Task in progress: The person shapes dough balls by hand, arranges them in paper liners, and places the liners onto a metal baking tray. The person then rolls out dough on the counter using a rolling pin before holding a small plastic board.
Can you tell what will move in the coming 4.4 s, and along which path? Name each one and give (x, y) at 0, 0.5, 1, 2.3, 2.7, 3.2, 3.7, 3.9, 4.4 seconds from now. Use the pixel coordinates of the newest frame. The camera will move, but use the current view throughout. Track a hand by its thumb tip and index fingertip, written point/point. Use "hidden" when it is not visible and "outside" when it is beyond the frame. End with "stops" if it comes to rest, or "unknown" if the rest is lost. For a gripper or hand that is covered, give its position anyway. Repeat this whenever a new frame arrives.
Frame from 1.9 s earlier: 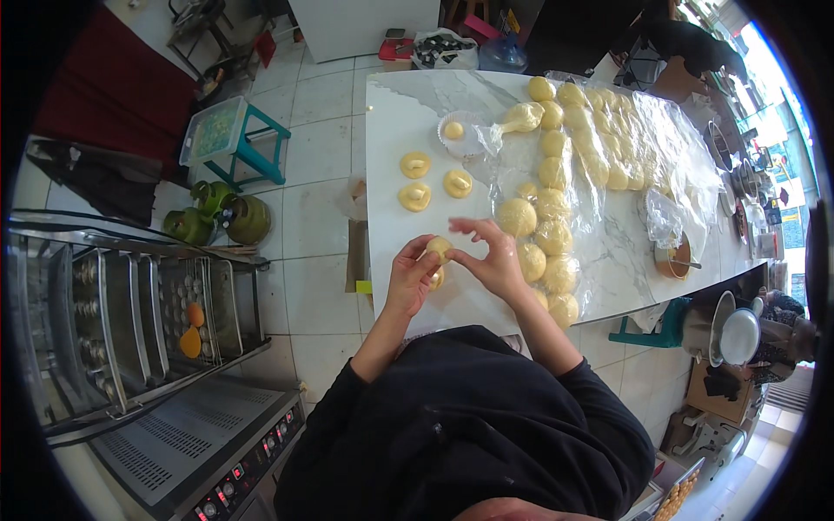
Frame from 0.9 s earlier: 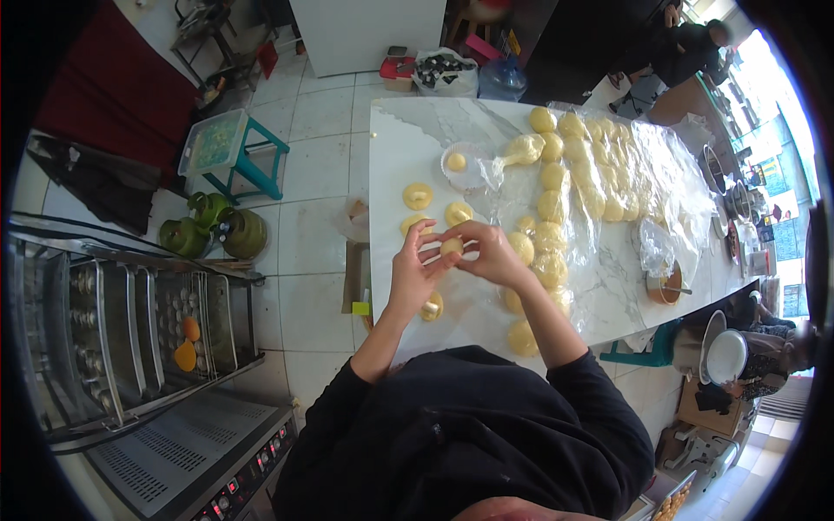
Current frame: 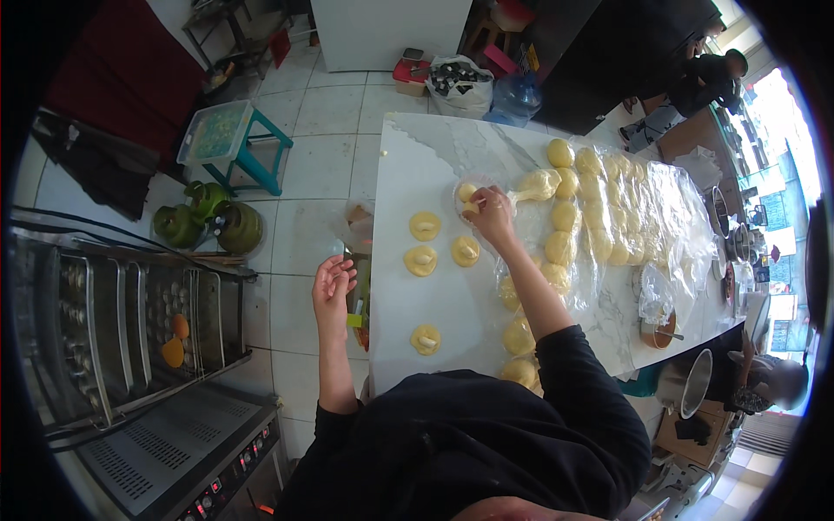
small filled dough piece: (465, 250) (464, 248) (462, 245) (436, 311) (439, 308) (441, 301) (439, 322) (442, 323) (446, 328)
left hand: (345, 268)/(341, 255) (341, 272)/(342, 260) (367, 271)/(365, 257) (428, 307)/(427, 287) (427, 304)/(430, 284) (444, 320)/(427, 269) (431, 306)/(434, 294) (430, 304)/(438, 292) (430, 305)/(446, 297)
right hand: (468, 210)/(473, 197) (460, 263)/(474, 233) (459, 251)/(468, 234) (446, 312)/(447, 293) (452, 301)/(451, 289) (449, 298)/(445, 287) (449, 313)/(448, 303) (451, 311)/(451, 299) (455, 315)/(456, 307)

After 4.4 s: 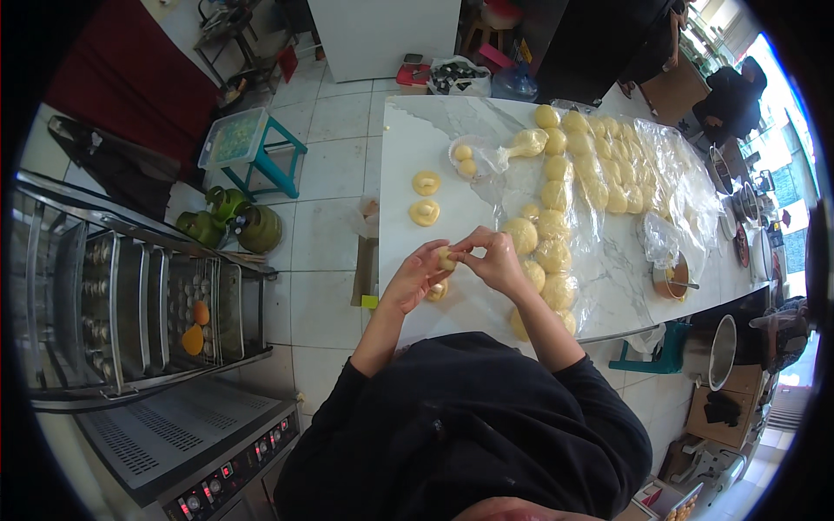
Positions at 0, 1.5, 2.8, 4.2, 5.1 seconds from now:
small filled dough piece: (446, 258) (444, 260) (476, 146) (481, 157) (481, 157)
small filled dough piece: (425, 211) (425, 211) (425, 211) (415, 224) (429, 238)
left hand: (433, 246)/(448, 242) (438, 254)/(448, 241) (345, 232)/(339, 219) (414, 235)/(408, 209) (417, 238)/(416, 229)
right hand: (457, 254)/(457, 247) (456, 256)/(453, 228) (477, 157)/(474, 146) (433, 223)/(423, 207) (444, 244)/(442, 227)

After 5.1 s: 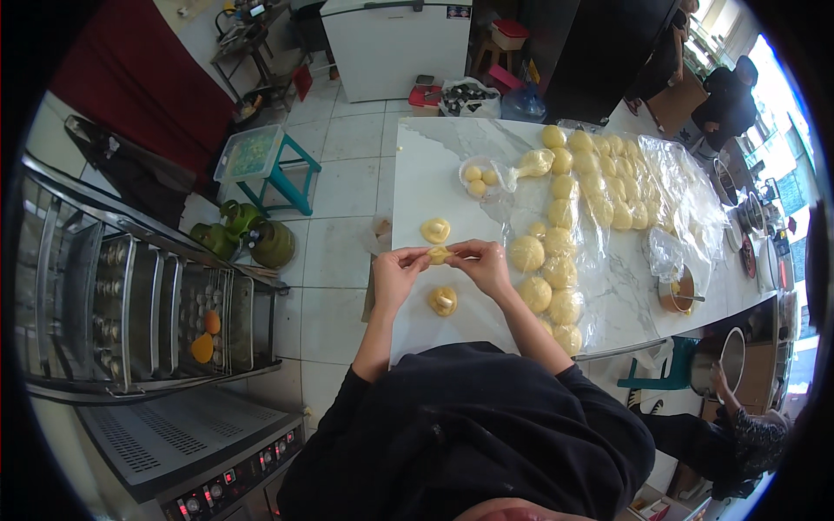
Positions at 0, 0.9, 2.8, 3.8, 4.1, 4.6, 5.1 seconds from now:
small filled dough piece: (439, 255) (439, 254) (453, 254) (425, 192) (433, 192) (438, 187) (438, 187)
left hand: (428, 255)/(427, 247) (427, 252)/(430, 244) (447, 253)/(450, 238) (431, 200)/(425, 181) (436, 201)/(437, 184) (370, 242)/(372, 230) (431, 249)/(428, 229)
right hand: (454, 261)/(452, 245) (457, 244)/(458, 235) (469, 254)/(466, 244) (661, 243)/(662, 240) (611, 230)/(613, 224) (432, 243)/(436, 218) (448, 243)/(443, 228)

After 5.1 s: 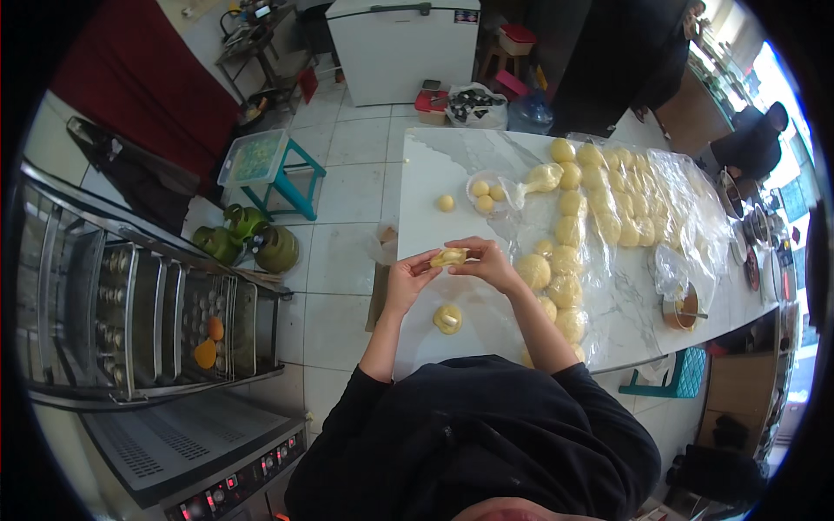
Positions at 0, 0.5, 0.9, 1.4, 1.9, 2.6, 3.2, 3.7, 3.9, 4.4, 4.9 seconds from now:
small filled dough piece: (448, 258) (450, 260) (447, 266) (456, 262) (447, 277) (459, 277) (463, 282) (457, 267) (459, 264) (465, 268) (434, 232)
left hand: (438, 266)/(435, 245) (446, 279)/(434, 247) (445, 272)/(441, 254) (451, 286)/(441, 245) (447, 273)/(448, 264) (451, 268)/(457, 259) (453, 264)/(464, 264) (448, 260)/(456, 249) (451, 257)/(461, 247) (460, 261)/(465, 252) (428, 246)/(424, 226)
right hand: (456, 261)/(451, 245) (457, 269)/(455, 244) (458, 271)/(457, 254) (461, 265)/(460, 254) (462, 268)/(462, 258) (468, 274)/(468, 264) (469, 277)/(469, 268) (472, 263)/(474, 253) (473, 266)/(472, 256) (480, 259)/(485, 249) (453, 328)/(450, 302)

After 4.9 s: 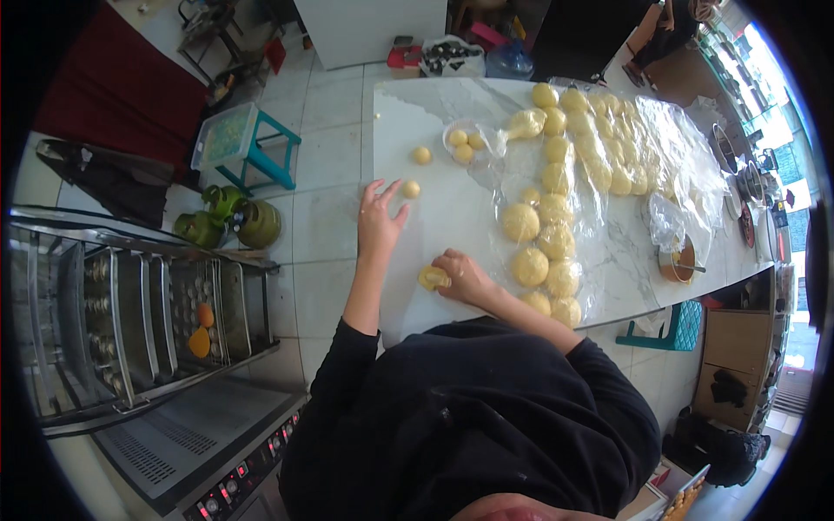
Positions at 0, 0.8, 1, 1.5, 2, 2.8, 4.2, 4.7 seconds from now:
small filled dough piece: (433, 277) (436, 272) (436, 265) (432, 250) (431, 249) (439, 252) stops
left hand: (405, 204)/(398, 183) (424, 278)/(429, 247) (431, 275)/(431, 248) (429, 264)/(424, 245) (424, 252)/(419, 238) (433, 250)/(429, 217) (433, 240)/(446, 235) (434, 244)/(444, 235)
right hand: (439, 287)/(433, 260) (442, 277)/(435, 256) (447, 258)/(436, 252) (445, 250)/(442, 233) (441, 252)/(438, 238) (449, 251)/(449, 244) (450, 251)/(449, 240) (456, 243)/(456, 236)

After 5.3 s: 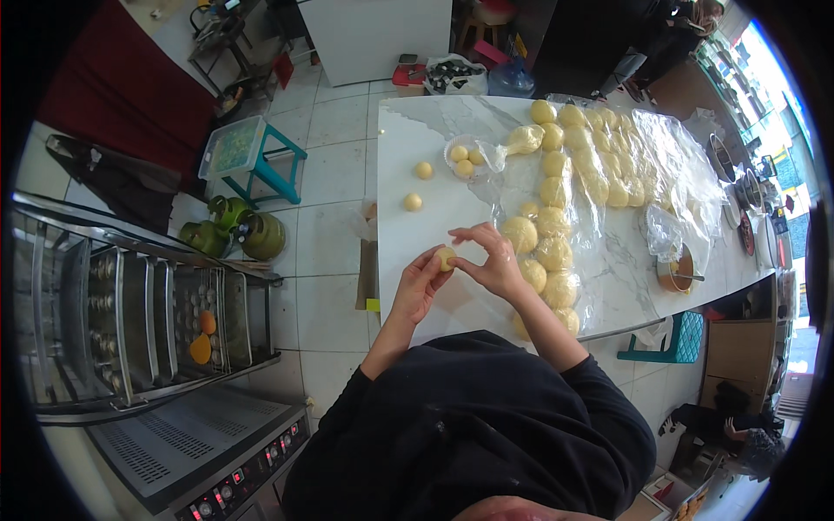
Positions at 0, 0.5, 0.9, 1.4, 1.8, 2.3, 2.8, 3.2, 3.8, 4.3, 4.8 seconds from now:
small filled dough piece: (444, 259) (457, 251) (451, 217) (458, 212) stops
clear plastic bag of paper liners: hidden (670, 234) (661, 232) (645, 219) (508, 218) (480, 284) (460, 289) (469, 291) (481, 296) (476, 283) (384, 127)
left hand: (436, 255)/(444, 244) (458, 246)/(459, 235) (455, 220)/(455, 205) (465, 225)/(458, 193) (475, 244)/(465, 194) (481, 318)/(462, 251) (462, 299)/(442, 243) (472, 315)/(453, 248) (481, 324)/(476, 260) (473, 316)/(462, 252) (356, 134)/(362, 122)
right hand: (460, 250)/(458, 243) (485, 244)/(486, 229) (644, 227)/(662, 231) (649, 217)/(653, 217) (541, 254)/(555, 239) (521, 287)/(516, 280) (555, 249)/(620, 222) (498, 301)/(499, 293) (481, 304)/(477, 292) (470, 294)/(466, 288) (576, 236)/(569, 221)

